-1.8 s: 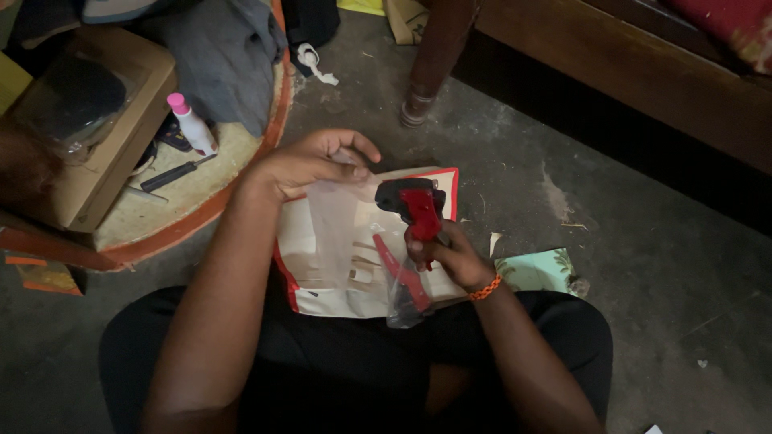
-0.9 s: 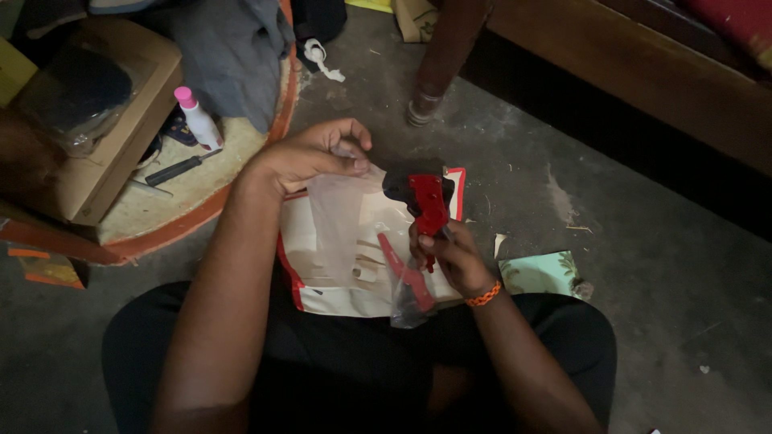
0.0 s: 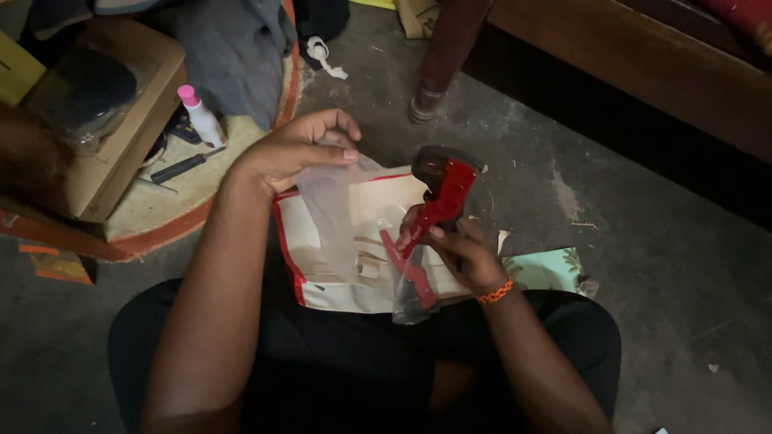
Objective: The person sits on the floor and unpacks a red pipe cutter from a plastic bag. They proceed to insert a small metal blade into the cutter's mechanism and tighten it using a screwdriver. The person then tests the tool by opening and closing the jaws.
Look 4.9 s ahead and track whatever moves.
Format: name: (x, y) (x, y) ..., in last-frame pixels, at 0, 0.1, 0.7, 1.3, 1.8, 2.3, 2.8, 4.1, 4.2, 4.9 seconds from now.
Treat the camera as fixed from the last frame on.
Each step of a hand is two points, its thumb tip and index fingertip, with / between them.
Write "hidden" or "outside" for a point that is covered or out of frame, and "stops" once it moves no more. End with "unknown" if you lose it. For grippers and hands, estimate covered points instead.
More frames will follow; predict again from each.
red and black cutter tool: (444, 200) (442, 202) (449, 195) (458, 189) (457, 186) (453, 191) (450, 193) (470, 230) (468, 223) (461, 202)
empty clear plastic bag: (333, 217) (333, 216) (333, 215) (333, 213) (331, 205) (334, 176) stops
left hand: (351, 158)/(355, 138) (352, 155)/(355, 137) (351, 156)/(354, 136) (346, 151)/(339, 139) (351, 135)/(347, 119) (413, 158)/(419, 138) (418, 182)/(420, 142) (443, 231)/(453, 182) (442, 223)/(446, 166) (436, 189)/(426, 163)
right hand: (434, 231)/(408, 223) (431, 231)/(409, 227) (439, 225)/(428, 224) (445, 218)/(440, 218) (444, 213)/(436, 217) (443, 221)/(424, 221) (442, 226)/(417, 222) (455, 276)/(419, 253) (456, 273)/(418, 256) (452, 245)/(416, 235)

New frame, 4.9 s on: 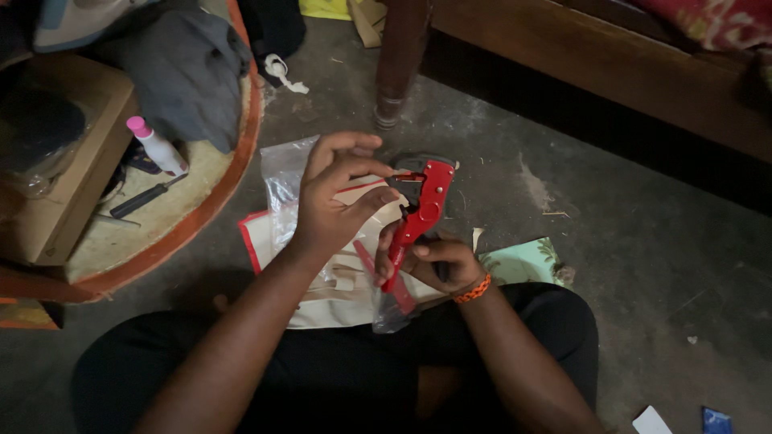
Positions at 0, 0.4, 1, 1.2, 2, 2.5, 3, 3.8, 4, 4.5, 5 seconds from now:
left hand: (400, 196)/(388, 171) (399, 199)/(387, 175) (396, 198)/(383, 175) (397, 199)/(383, 175) (395, 192)/(380, 172) (395, 190)/(379, 170) (396, 192)/(383, 170) (393, 193)/(389, 170) (394, 192)/(389, 170) (386, 187)/(391, 165) (392, 186)/(387, 169)
right hand: (422, 250)/(386, 243) (420, 252)/(388, 247) (417, 251)/(391, 249) (417, 251)/(393, 249) (416, 249)/(395, 249) (414, 242)/(398, 248) (417, 240)/(402, 247) (420, 236)/(409, 248) (420, 236)/(409, 247) (425, 233)/(409, 244) (420, 238)/(408, 248)

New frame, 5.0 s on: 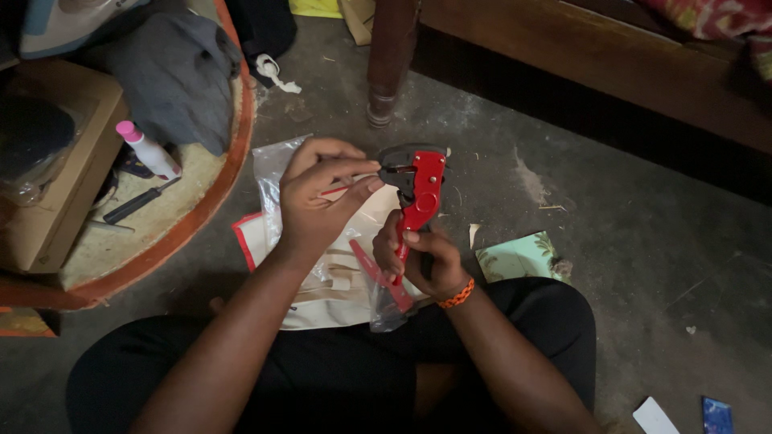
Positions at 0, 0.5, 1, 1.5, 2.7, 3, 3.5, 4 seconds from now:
left hand: (380, 182)/(374, 166) (368, 176)/(339, 154) (378, 186)/(368, 164) (377, 183)/(369, 166) (376, 182)/(371, 154) (375, 181)/(372, 156) (374, 181)/(371, 164) (377, 181)/(372, 167)
right hand: (411, 234)/(400, 244) (410, 234)/(398, 244) (408, 234)/(400, 246) (407, 235)/(396, 245) (399, 243)/(389, 248) (399, 245)/(379, 243) stops

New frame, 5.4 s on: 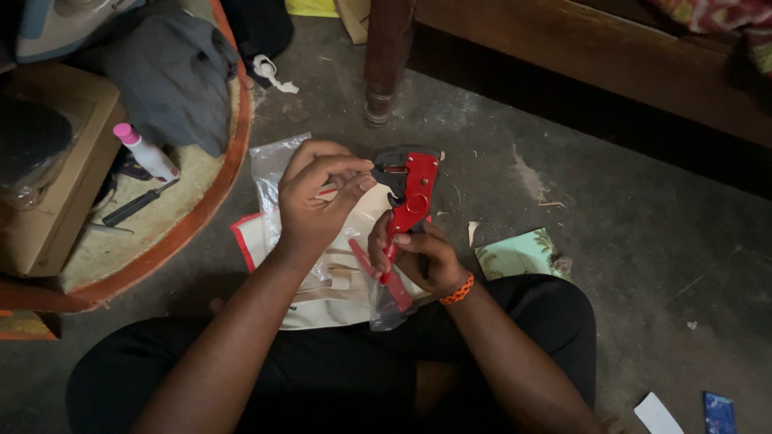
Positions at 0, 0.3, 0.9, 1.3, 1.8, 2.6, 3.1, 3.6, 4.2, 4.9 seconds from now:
left hand: (374, 181)/(366, 166) (373, 182)/(331, 155) (374, 183)/(350, 157) (374, 184)/(364, 168) (374, 183)/(366, 167) (372, 184)/(366, 167) (371, 183)/(367, 164) (371, 182)/(352, 152) (372, 183)/(354, 154) (372, 180)/(364, 163)
right hand: (402, 238)/(386, 242) (401, 237)/(387, 242) (401, 237)/(389, 245) (401, 237)/(390, 244) (401, 237)/(392, 244) (398, 241)/(375, 241) (398, 243)/(368, 236) (400, 242)/(373, 240) (398, 243)/(383, 245) (397, 241)/(383, 241)

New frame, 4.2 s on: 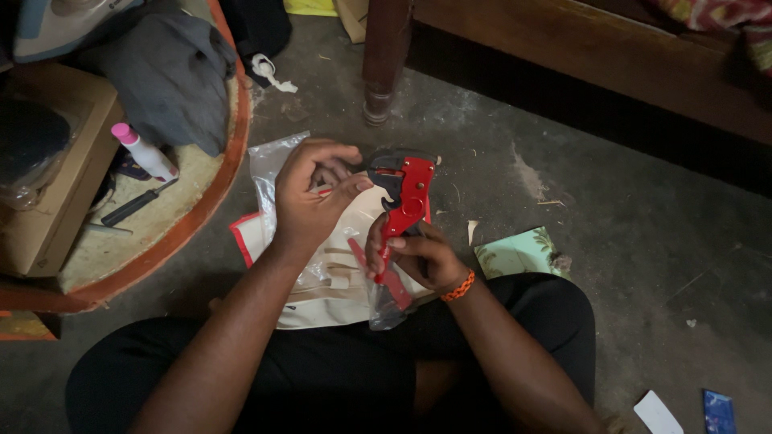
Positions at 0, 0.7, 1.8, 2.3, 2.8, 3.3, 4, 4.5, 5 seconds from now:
left hand: (370, 182)/(352, 154) (370, 180)/(362, 162) (369, 181)/(366, 163) (370, 182)/(363, 165) (371, 183)/(365, 166) (372, 183)/(364, 166) (371, 181)/(365, 165) (371, 182)/(361, 165) (369, 181)/(344, 157)

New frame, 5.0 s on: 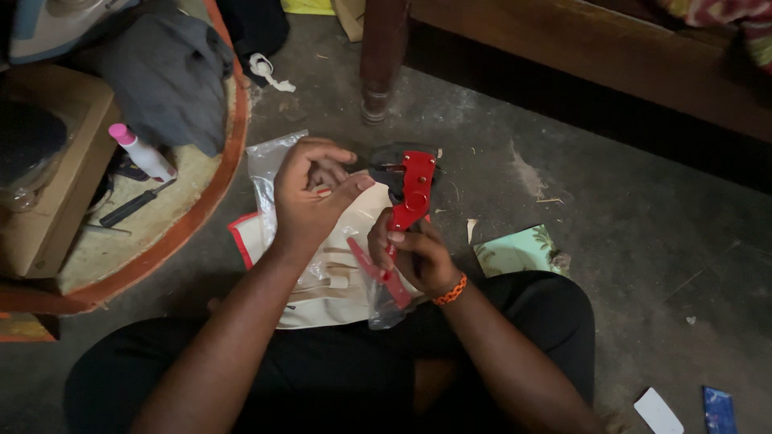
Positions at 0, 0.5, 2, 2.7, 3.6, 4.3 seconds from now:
red and black cutter tool: (413, 197) (413, 197) (410, 197) (405, 197) (434, 166) (419, 164)
left hand: (369, 181)/(344, 157) (370, 180)/(355, 165) (369, 181)/(358, 145) (368, 177)/(359, 145) (270, 188)/(262, 164) (277, 205)/(259, 191)
right hand: (397, 236)/(387, 242) (397, 232)/(393, 243) (393, 233)/(384, 240) (393, 236)/(370, 232) (420, 191)/(413, 190) (405, 199)/(400, 196)

